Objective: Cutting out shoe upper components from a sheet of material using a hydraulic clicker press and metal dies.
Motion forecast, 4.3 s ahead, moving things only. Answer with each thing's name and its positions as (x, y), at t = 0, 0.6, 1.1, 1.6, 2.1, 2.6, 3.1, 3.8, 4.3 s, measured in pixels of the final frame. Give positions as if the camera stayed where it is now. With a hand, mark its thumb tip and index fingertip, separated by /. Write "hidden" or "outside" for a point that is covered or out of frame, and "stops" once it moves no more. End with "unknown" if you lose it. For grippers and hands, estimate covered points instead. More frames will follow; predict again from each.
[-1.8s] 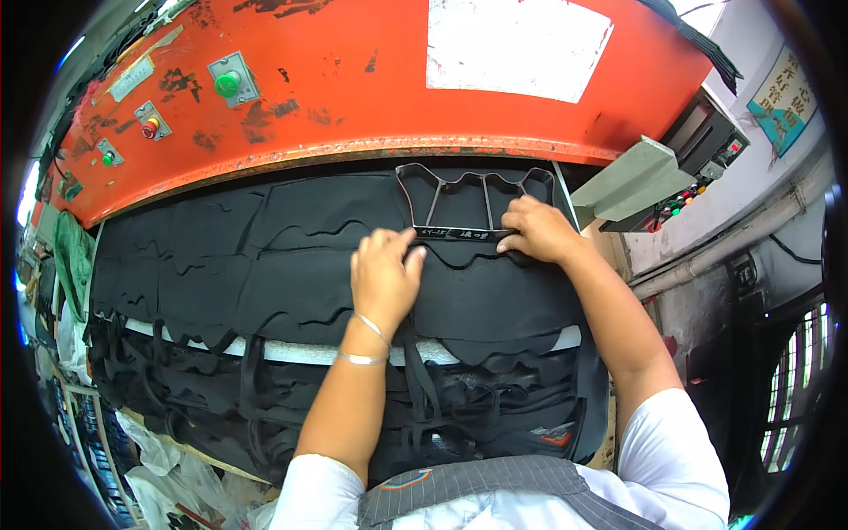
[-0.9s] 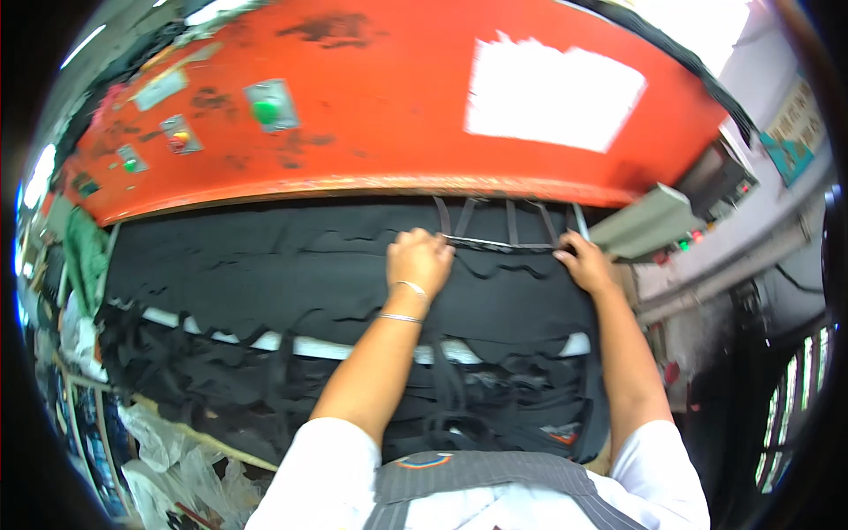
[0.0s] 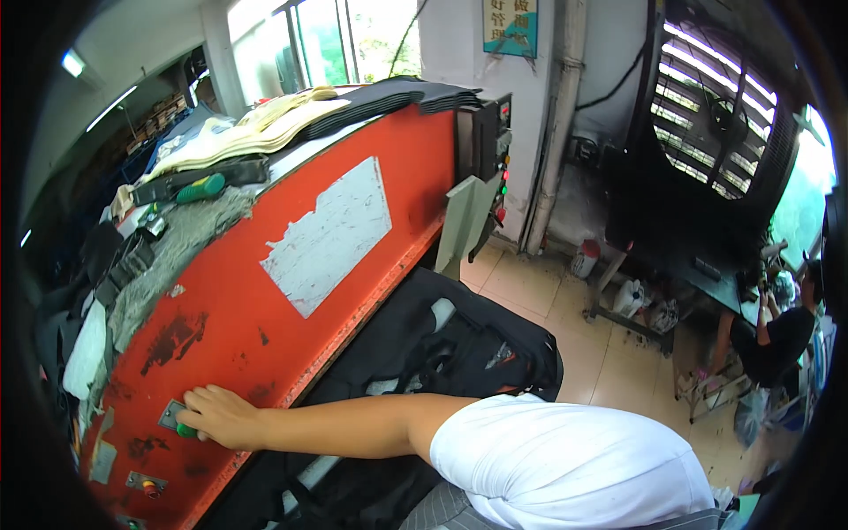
metal cutting die: hidden hidden hidden (362, 342) (379, 342) (384, 340) (379, 344) (375, 342) (373, 245)
layered black fabric sheet: (378, 364) (386, 385) (337, 468) (351, 463) stops
left hand: (155, 528)/(142, 523) (444, 470)/(429, 471) (461, 474)/(447, 478) (372, 383)/(363, 381) (388, 383)/(380, 384) (389, 378)/(382, 378) (388, 383)/(380, 382) (383, 385)/(377, 384) (370, 348)/(349, 343)
right hand: (205, 435)/(191, 421) (447, 464)/(441, 457) (424, 383)/(420, 378) (396, 347)/(395, 339) (414, 350)/(416, 345) (416, 344)/(417, 339) (411, 364)/(391, 332) (413, 351)/(398, 341) (439, 304)/(430, 304)

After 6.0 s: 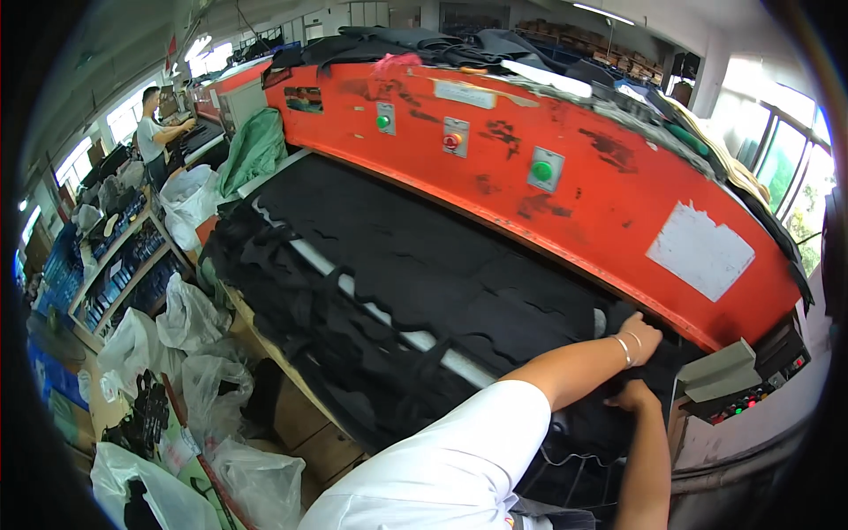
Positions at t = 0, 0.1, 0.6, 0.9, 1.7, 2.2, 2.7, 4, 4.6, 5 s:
stack of black cut pieces: (636, 331) (675, 339) (414, 277) (408, 269) (419, 285) (418, 289) (367, 270) (424, 295) (88, 359) hidden
stack of black cut pieces: (623, 384) (629, 384) (724, 437) (490, 256) (439, 233) (446, 245) (440, 247) (471, 255) hidden hidden
left hand: (638, 350)/(644, 341) (658, 336)/(663, 324) (401, 283)/(423, 269) (405, 288)/(431, 276) (407, 297)/(410, 289) (410, 296)/(411, 286) (376, 296)/(386, 292) (418, 300)/(426, 292) (119, 377)/(106, 372) unknown
right hand: (601, 406)/(617, 379) (616, 412)/(634, 390) (728, 449)/(747, 430) (512, 260)/(511, 238) (438, 254)/(470, 244) (452, 224)/(475, 238) (463, 236)/(467, 237) (508, 239)/(504, 240) (498, 261)/(505, 256) (176, 360)/(172, 340)

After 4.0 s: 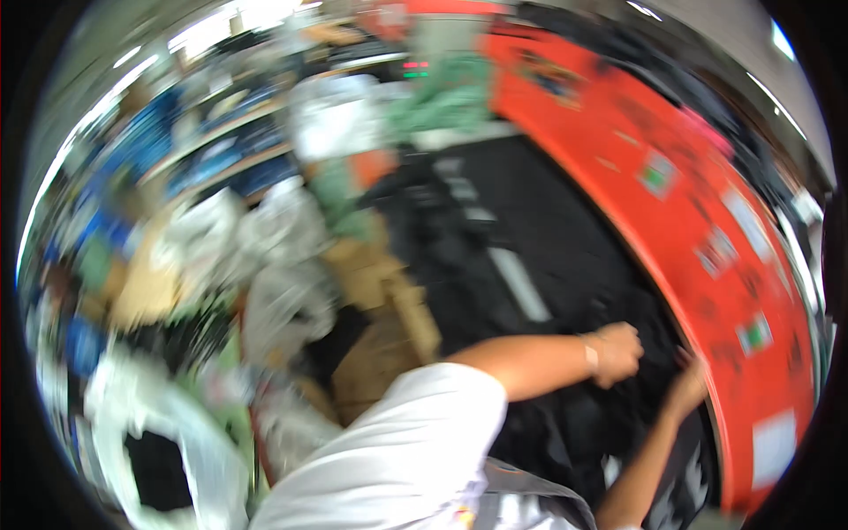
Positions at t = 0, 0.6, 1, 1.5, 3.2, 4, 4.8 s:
layered black fabric sheet: (537, 285) (537, 285) (537, 285) (537, 285) (537, 285) (537, 285) (634, 406)
stack of black cut pieces: (616, 378) (153, 326) (142, 477) (210, 450) hidden hidden hidden
stack of black cut pieces: (689, 406) (689, 406) (689, 406) (689, 406) (689, 406) (674, 406) (672, 415)
large white plastic bag: (159, 450) (159, 450) (159, 450) (167, 479) hidden hidden hidden
left hand: (608, 378)/(617, 372) (199, 377)/(171, 345) (146, 492)/(135, 464) (220, 458)/(218, 448) (190, 257)/(197, 235) (639, 326)/(640, 321) (653, 322)/(655, 315)
right hand: (696, 356)/(689, 350) (663, 352)/(668, 348) (287, 339)/(287, 308) (209, 398)/(214, 396) (486, 346)/(492, 336) (702, 413)/(700, 430) (683, 443)/(684, 449)

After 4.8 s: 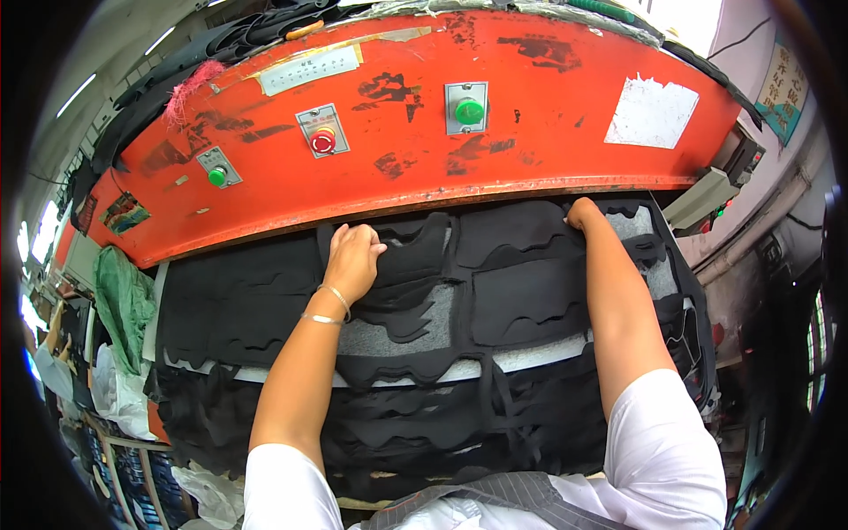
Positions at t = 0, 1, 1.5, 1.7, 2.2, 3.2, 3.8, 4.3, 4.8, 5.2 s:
layered black fabric sheet: (457, 318) (446, 334) stops
stack of black cut pieces: (517, 232) (711, 248) (254, 385) (291, 421) (306, 421) (321, 473) (484, 418) (539, 497) (219, 514) (176, 462)
stack of black cut pieces: (527, 298) (527, 298) (527, 298) (527, 298) (527, 298) (503, 290) (549, 339) hidden hidden hidden
left hand: (374, 251)/(367, 247) (190, 390)/(206, 381) (284, 378)/(322, 350) (261, 398)/(296, 372) (304, 421)/(306, 402) (272, 452)/(289, 428) (389, 406)/(418, 384) (444, 442)/(486, 417) (220, 461)/(255, 440) (168, 448)/(181, 425)
right hand: (558, 226)/(566, 224) (706, 271)/(699, 260) (334, 397)/(332, 363) (340, 438)/(344, 420) (289, 295)/(283, 312) (519, 256)/(516, 253) (548, 332)/(551, 302) (515, 470)/(516, 437) (268, 496)/(258, 468) (208, 405)/(215, 386)

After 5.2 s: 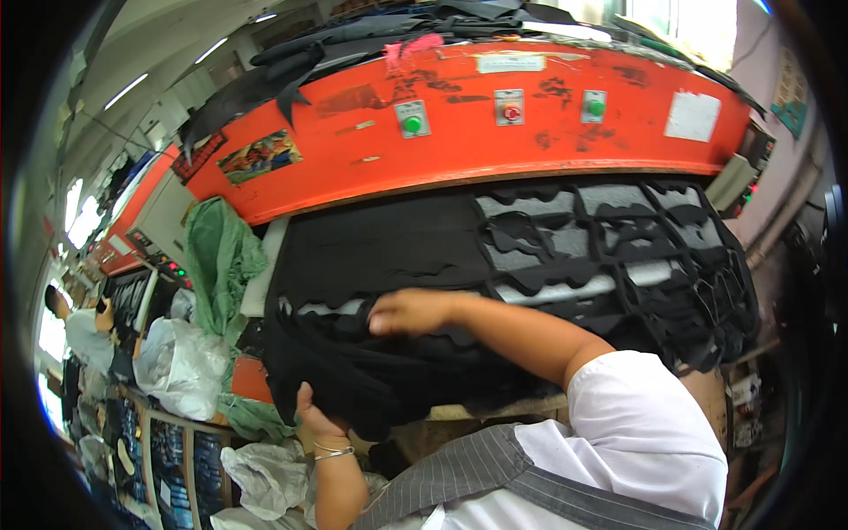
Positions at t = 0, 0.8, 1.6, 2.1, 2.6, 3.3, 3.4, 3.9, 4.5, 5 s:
stack of black cut pieces: (338, 378) (334, 273) (358, 278) (353, 283) (353, 299) (365, 276) (369, 268) (254, 320) (235, 401) (274, 333)
stack of black cut pieces: (424, 262) (423, 247) (706, 250) (423, 230) hidden hidden hidden hidden hidden hidden
stack of black cut pieces: hidden hidden (404, 208) (404, 208) (418, 222) (454, 226) (428, 217) (372, 281) (272, 319) hidden
left hand: (295, 383)/(315, 358) (308, 282)/(314, 265) (326, 284)/(341, 262) (326, 294)/(334, 270) (320, 311)/(327, 292) (349, 284)/(350, 283) (354, 271)/(356, 268) (254, 358)/(254, 353) (231, 378)/(232, 361) (258, 341)/(271, 329)
right hand: (378, 322)/(377, 311) (442, 236)/(442, 233) (665, 292)/(673, 275) (450, 227)/(452, 202) (425, 198)/(449, 205) (448, 184)/(447, 194) (452, 188)/(450, 183) (444, 264)/(427, 242) (267, 302)/(273, 298) (271, 297)/(279, 308)

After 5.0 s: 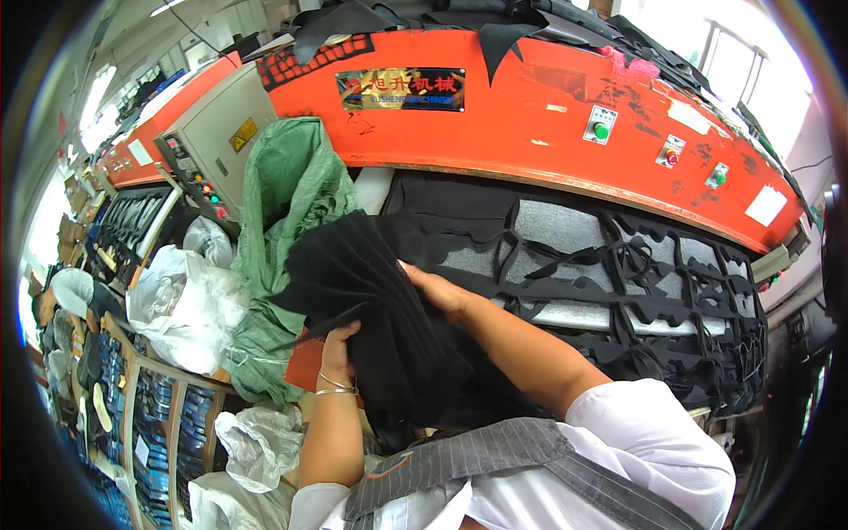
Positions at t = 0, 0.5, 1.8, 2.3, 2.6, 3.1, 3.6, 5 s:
stack of black cut pieces: (378, 311) (360, 305) (245, 337) (333, 485) (440, 506) outside hidden outside
stack of black cut pieces: (453, 200) (453, 200) (375, 205) outside hidden hidden hidden hidden
left hand: (355, 319)/(366, 303) (342, 307)/(367, 290) (246, 364)/(246, 340) (318, 483)/(319, 457) (434, 510)/(422, 491) outside unknown
right hand: (395, 268)/(383, 279) (410, 204)/(426, 217) (397, 238)/(396, 220) (380, 485)/(344, 478) (425, 507)/(374, 494) outside unknown

